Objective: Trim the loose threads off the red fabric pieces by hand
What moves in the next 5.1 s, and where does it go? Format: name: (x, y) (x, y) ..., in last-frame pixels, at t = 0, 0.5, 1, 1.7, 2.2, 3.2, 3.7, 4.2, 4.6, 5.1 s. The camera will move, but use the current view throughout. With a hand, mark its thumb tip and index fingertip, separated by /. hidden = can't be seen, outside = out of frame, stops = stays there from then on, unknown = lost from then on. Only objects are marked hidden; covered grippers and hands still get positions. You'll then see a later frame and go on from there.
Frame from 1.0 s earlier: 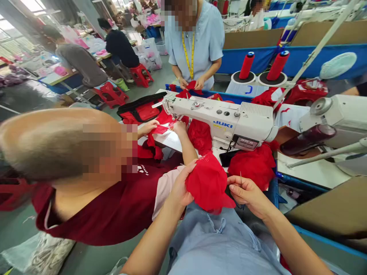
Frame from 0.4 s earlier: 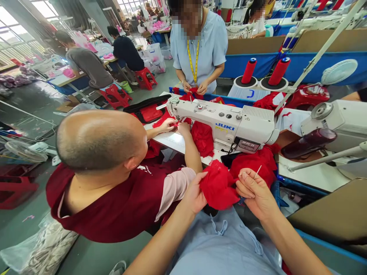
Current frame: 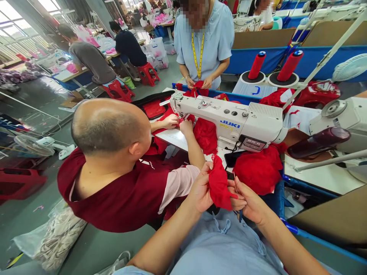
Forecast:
red fabric piece: (220, 184) (233, 182) (231, 179) (232, 200) (239, 185) (230, 175) (237, 172) (248, 203) (253, 206) (248, 199)
thin wooden pick: (235, 180) (246, 173) (270, 175) (241, 174) (266, 173) hidden hidden hidden (282, 189) (281, 189)
left hand: (218, 173)/(210, 170) (237, 190)/(231, 183) (212, 166)/(224, 167) (228, 174)/(236, 180) (223, 176)/(225, 179) (228, 178)/(232, 174) unknown
right hand: (234, 179)/(228, 188) (234, 177)/(239, 187) (255, 174)/(257, 185) (238, 177)/(233, 180) (248, 176)/(244, 174) (244, 183)/(234, 180) (238, 182)/(236, 173) (256, 190)/(256, 196) (268, 189)/(265, 200) (263, 187)/(259, 198)

